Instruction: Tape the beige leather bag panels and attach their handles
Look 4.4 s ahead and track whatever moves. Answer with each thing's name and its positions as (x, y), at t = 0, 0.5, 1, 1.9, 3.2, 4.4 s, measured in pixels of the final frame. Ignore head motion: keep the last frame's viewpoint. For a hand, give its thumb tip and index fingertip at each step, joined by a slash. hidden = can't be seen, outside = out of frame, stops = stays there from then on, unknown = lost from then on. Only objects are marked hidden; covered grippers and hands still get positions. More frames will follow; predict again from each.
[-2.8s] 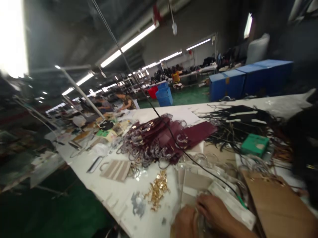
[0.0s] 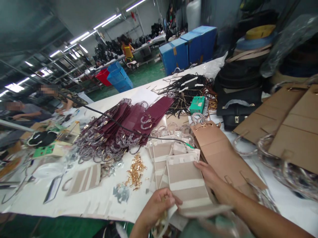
strip of tape with yellowish backing: (163, 221) (151, 194) (155, 188) outside (152, 221) (153, 187)
beige striped bag panel: (189, 185) (173, 178) (174, 177) hidden hidden hidden
bunch of tan bag panels with handles: hidden hidden hidden (151, 236) (221, 158) (227, 157)
left hand: (174, 199)/(173, 202) (149, 166)/(149, 166) (153, 166)/(154, 168) (131, 222)/(131, 219) (155, 192)/(157, 197) (157, 170)/(158, 165)
right hand: (193, 161)/(191, 163) (171, 149)/(171, 151) (169, 153)/(171, 147) outside/(117, 235) (203, 160)/(206, 148) (157, 165)/(160, 166)

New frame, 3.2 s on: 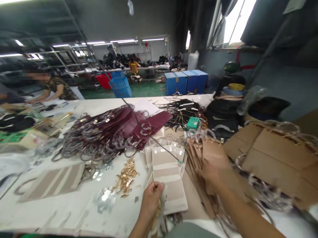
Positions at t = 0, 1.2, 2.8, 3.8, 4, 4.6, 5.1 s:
strip of tape with yellowish backing: (158, 210) (156, 184) (159, 192) (162, 204) (161, 205) (159, 197) (160, 193)
left hand: (163, 182)/(162, 190) (161, 168)/(161, 165) (165, 167)/(167, 163) (169, 171)/(167, 165) (168, 171)/(169, 168) (163, 166)/(164, 166) (163, 166)/(165, 168)
right hand: (199, 166)/(201, 157) (161, 164)/(162, 166) (170, 145)/(171, 147) unknown

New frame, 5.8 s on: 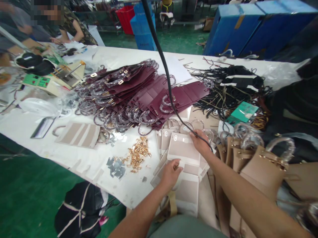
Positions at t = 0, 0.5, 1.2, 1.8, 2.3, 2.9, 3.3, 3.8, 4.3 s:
strip of tape with yellowish backing: (172, 200) (171, 206) (172, 199) (168, 197) (172, 228) (182, 234) (180, 216) (184, 199) (181, 199)
beige striped bag panel: (184, 172) (184, 172) (184, 172) (183, 171) (162, 170) (158, 171) stops
left hand: (181, 169)/(180, 159) (181, 171)/(183, 172) (181, 168)/(181, 171) (169, 160)/(169, 162) (181, 189)/(178, 181) (196, 183)/(194, 184) (195, 174)/(196, 175) (194, 170)/(193, 173) (191, 169)/(190, 171)
right hand: (190, 134)/(190, 136) (183, 168)/(183, 168) (176, 137)/(176, 139) (194, 143)/(198, 138) (177, 152)/(175, 144) (196, 179)/(193, 178) (199, 173)/(196, 176) (216, 150)/(212, 151) (208, 150)/(208, 148)

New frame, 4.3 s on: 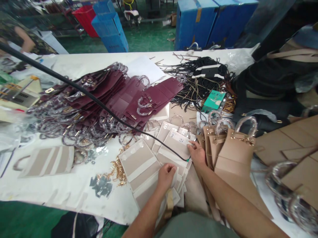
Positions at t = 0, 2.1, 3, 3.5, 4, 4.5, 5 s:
strip of tape with yellowish backing: (169, 202) hidden (175, 180) (179, 183) (188, 193) (179, 185) (176, 179)
left hand: (175, 168)/(175, 170) (193, 210)/(195, 205) (177, 180)/(178, 175) (181, 182)/(172, 169) (189, 189)/(190, 191) (179, 179)/(181, 181) (176, 176)/(177, 178)
right hand: (189, 145)/(190, 142) (195, 204)/(193, 206) (181, 139)/(182, 141) (187, 139)/(187, 140) (191, 187)/(192, 187) (179, 136)/(179, 139) (173, 134)/(175, 130)

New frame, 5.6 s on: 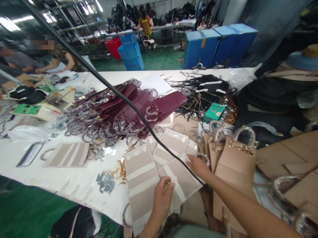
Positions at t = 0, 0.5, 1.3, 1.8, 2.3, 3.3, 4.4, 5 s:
strip of tape with yellowish backing: (169, 186) (177, 180) (178, 174) (178, 174) (176, 175) (179, 179) (171, 172) (163, 194)
left hand: (173, 184)/(173, 183) (180, 178)/(181, 175) (179, 170)/(181, 173) (178, 171)/(179, 174) (179, 172)/(177, 172) (182, 178)/(183, 180) (176, 167)/(176, 170) (164, 174)/(163, 175)
right hand: (189, 161)/(187, 156) (181, 174)/(178, 174) (183, 152)/(184, 155) (184, 138)/(184, 139) (184, 145)/(184, 144) (184, 173)/(183, 175) (177, 135)/(177, 134) (189, 181)/(187, 181)

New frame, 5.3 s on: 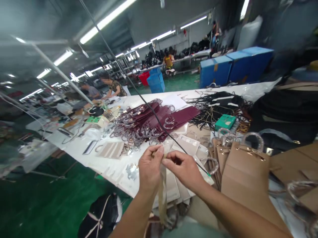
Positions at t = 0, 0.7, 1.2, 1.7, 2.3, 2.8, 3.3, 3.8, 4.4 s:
strip of tape with yellowish backing: (163, 188) hidden (157, 147) (155, 168) (154, 181) (157, 199) (168, 193) (177, 167) hidden

